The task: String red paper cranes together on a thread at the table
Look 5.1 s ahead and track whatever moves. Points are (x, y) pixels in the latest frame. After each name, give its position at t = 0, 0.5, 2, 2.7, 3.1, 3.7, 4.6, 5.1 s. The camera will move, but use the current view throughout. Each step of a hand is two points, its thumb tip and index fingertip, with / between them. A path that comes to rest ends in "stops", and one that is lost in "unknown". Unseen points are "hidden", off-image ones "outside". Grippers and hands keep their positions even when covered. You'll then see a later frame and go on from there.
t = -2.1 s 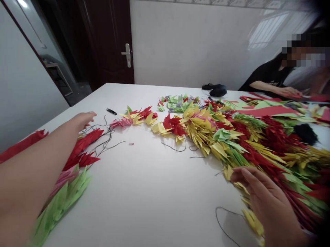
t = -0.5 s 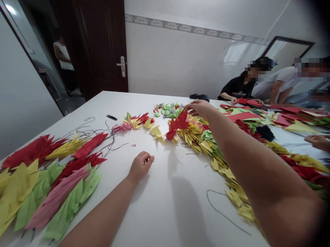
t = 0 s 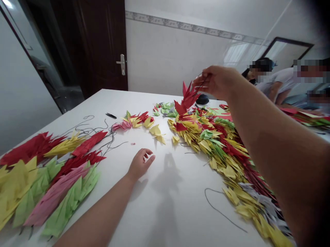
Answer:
string of red paper cranes: (187, 100) (163, 145) (149, 166) (154, 168) (153, 166) (152, 165) (152, 165) (154, 165)
left hand: (154, 156)/(152, 155) (158, 164)/(157, 158) (132, 169)/(130, 164) (138, 170)/(139, 162) (138, 170)/(137, 164) (138, 170)/(138, 163) (139, 170)/(136, 158) (123, 169)/(122, 160)
right hand: (202, 73)/(205, 75) (194, 102)/(201, 110) (178, 162)/(172, 163) (184, 170)/(178, 163) (164, 170)/(161, 172) (172, 166)/(164, 166) (159, 167)/(154, 159) (183, 166)/(181, 159)

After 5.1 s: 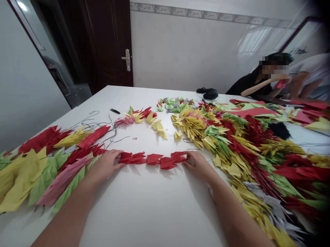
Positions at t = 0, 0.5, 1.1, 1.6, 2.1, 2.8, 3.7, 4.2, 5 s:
string of red paper cranes: (154, 159) (154, 159) (155, 159) (161, 161) (160, 163) (164, 166) (160, 160) stops
left hand: (124, 162)/(124, 153) (125, 158)/(123, 150) (135, 163)/(132, 147) (139, 159)/(138, 153) (137, 153)/(133, 150) (147, 138)/(144, 133) (145, 132)/(146, 134) (145, 129)/(146, 130) (147, 131)/(147, 131)
right hand: (184, 162)/(183, 155) (191, 157)/(192, 160) (187, 156)/(189, 163) (187, 165)/(189, 169) (187, 170)/(186, 173) (196, 173)/(192, 170) (150, 134)/(151, 136) (152, 130)/(153, 131) (151, 130)/(155, 135)

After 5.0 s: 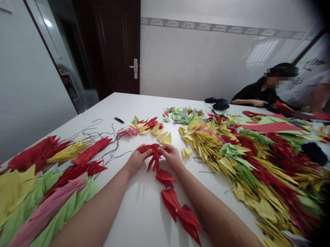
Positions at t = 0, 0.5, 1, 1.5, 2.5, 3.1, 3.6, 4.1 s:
left hand: (153, 149)/(153, 148) (152, 150)/(145, 154) (153, 150)/(145, 153) (154, 150)/(150, 149) (154, 154)/(149, 155) (154, 151)/(150, 151) (154, 153)/(145, 155) (154, 152)/(148, 154)
right hand: (157, 147)/(161, 153) (156, 149)/(161, 154) (156, 148)/(161, 154) (156, 152)/(161, 151) (156, 155)/(157, 153) (156, 152)/(153, 151) (157, 153)/(154, 153) (157, 153)/(156, 154)

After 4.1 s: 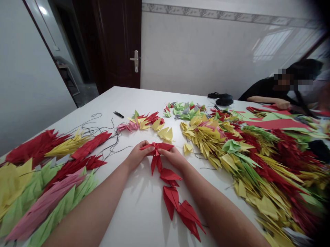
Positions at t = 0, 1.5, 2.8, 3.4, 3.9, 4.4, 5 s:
string of red paper cranes: (170, 184) (170, 184) (167, 179) stops
left hand: (155, 147)/(148, 150) (153, 143)/(147, 150) (146, 141)/(145, 137) (161, 159)/(156, 142) (153, 150)/(155, 148) (160, 154)/(156, 147) (157, 149)/(157, 145)
right hand: (158, 149)/(156, 149) (156, 149)/(158, 149) (160, 151)/(161, 153) (160, 148)/(162, 150) (164, 144)/(165, 146) (164, 144)/(166, 147) (160, 146)/(163, 148)

